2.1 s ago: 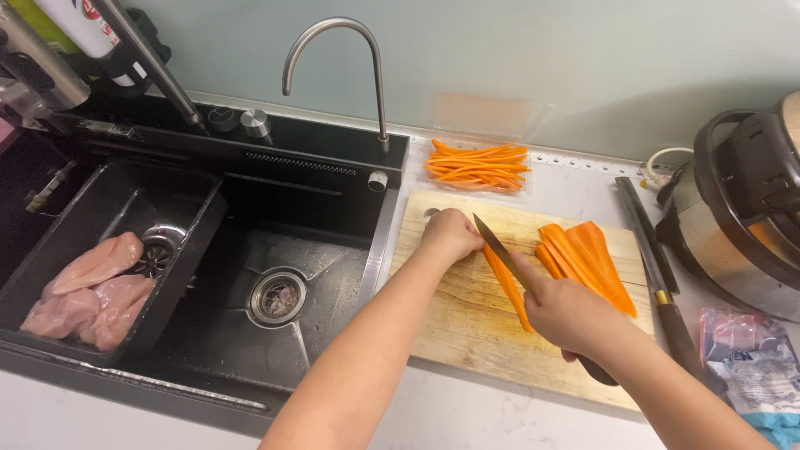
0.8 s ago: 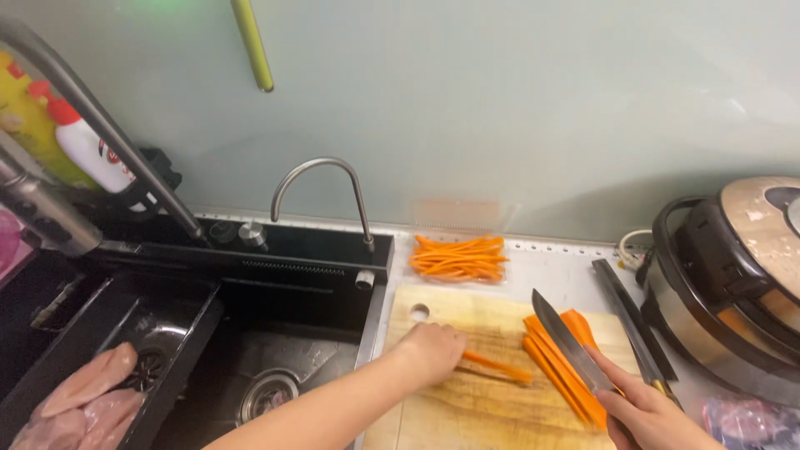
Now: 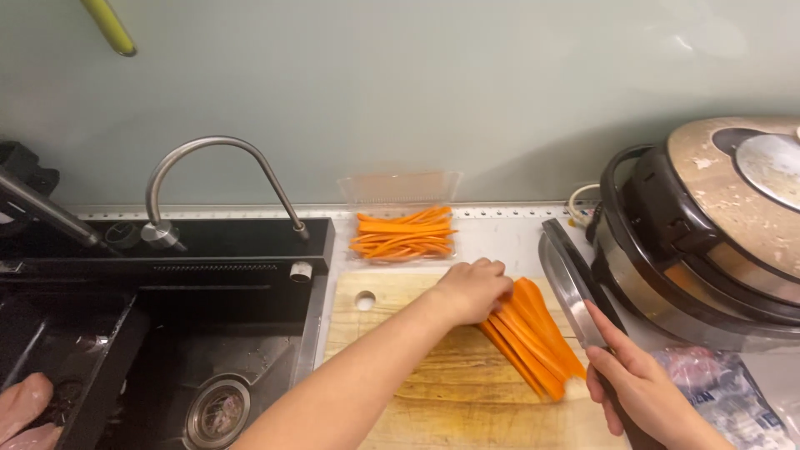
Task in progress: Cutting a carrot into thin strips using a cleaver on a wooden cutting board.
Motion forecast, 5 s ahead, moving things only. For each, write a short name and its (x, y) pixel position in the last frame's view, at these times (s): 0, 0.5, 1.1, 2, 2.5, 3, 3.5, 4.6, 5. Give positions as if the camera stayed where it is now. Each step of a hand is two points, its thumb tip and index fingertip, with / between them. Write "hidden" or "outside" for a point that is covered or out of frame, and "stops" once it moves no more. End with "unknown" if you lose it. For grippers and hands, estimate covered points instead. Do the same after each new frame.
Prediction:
kitchen knife with dark handle: (585, 325) (591, 334) (498, 351) (464, 366) outside (588, 445) (467, 374) outside (551, 427)
long carrot slice cut into strips: (530, 330) (524, 335) (434, 373) (434, 374) (434, 372) (434, 375) (432, 377) (431, 370) (437, 369)
left hand: (495, 309)/(504, 297) (480, 297)/(490, 295) (416, 372)/(422, 332) (450, 398)/(420, 329) (451, 392)/(421, 328) (455, 392)/(421, 325) (452, 396)/(420, 328) (453, 390)/(420, 323) (424, 340)/(413, 325)
right hand: (587, 348)/(584, 309) (589, 352)/(588, 309) (494, 378)/(494, 318) (464, 376)/(445, 325) outside/(497, 407) outside/(565, 413) (461, 386)/(453, 337) outside/(544, 432) outside/(531, 392)

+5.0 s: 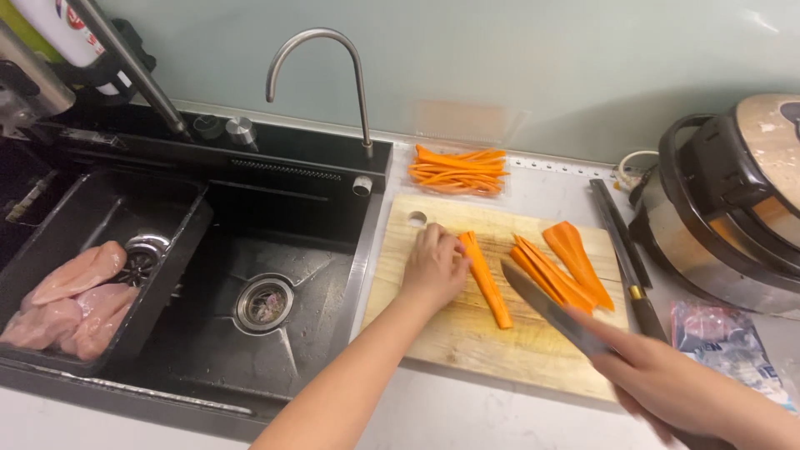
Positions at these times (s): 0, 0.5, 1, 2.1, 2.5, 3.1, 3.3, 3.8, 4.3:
kitchen knife with dark handle: (584, 340) (512, 280) (526, 304) (518, 290) (509, 283) (540, 324) (556, 348) (603, 387) (504, 289)
left hand: (468, 263)/(458, 251) (462, 249)/(450, 249) (466, 249)/(446, 241) (459, 248)/(448, 245) (461, 248)/(448, 245) (463, 248)/(446, 241) (463, 248)/(448, 242) (459, 248)/(446, 245) (456, 246)/(445, 246)
right hand: (593, 362)/(567, 313) (504, 288)/(497, 250) (527, 301)/(505, 260) (513, 296)/(503, 257) (504, 291)/(494, 249) (540, 327)/(514, 284) (557, 353)/(528, 304) (612, 407)/(581, 365) (502, 296)/(493, 256)

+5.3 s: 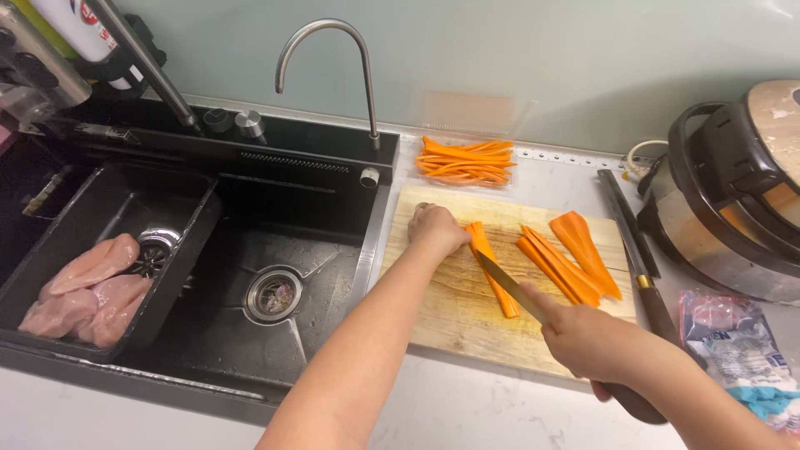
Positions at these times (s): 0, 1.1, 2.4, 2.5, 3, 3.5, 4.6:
kitchen knife with dark handle: (550, 325) (569, 292) (541, 241) (542, 242) (518, 244) (549, 254) (587, 259)
long carrot slice cut into strips: (494, 271) (501, 274) (504, 256) (499, 263) (499, 262) (504, 276) (481, 224)
left hand: (470, 240)/(457, 237) (496, 284)/(493, 276) (494, 235)/(493, 234) (479, 232)/(476, 225) (506, 268)/(485, 239) (478, 264)/(486, 262) (458, 234)/(463, 220)
right hand: (555, 326)/(524, 279) (564, 299)/(566, 267) (511, 264)/(549, 218) (513, 262)/(554, 219) (507, 270)/(537, 215) (529, 268)/(566, 213) (567, 276)/(606, 236)

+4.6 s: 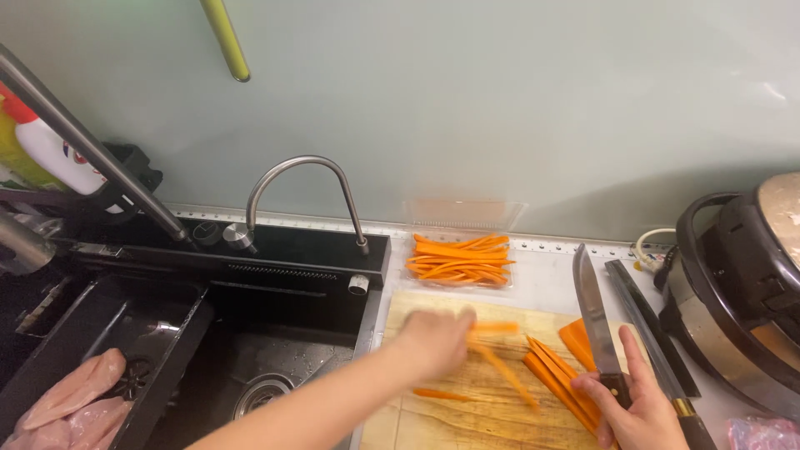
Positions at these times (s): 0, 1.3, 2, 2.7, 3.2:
kitchen knife with dark handle: (609, 363) (528, 262) (519, 254) (576, 291) (642, 324)
long carrot slice cut into strips: (478, 340) (471, 256) stops
short thin carrot sliver: (441, 395) (441, 395) (441, 395) (441, 393) (450, 255)
left hand: (456, 343)/(462, 324) (459, 283)/(421, 224) (449, 271)/(434, 238) (454, 374)/(440, 357) (463, 281)/(458, 277)
right hand: (588, 385)/(627, 333) (526, 294)/(545, 230) (511, 273)/(556, 217) (565, 310)/(586, 251) (617, 343)/(648, 296)

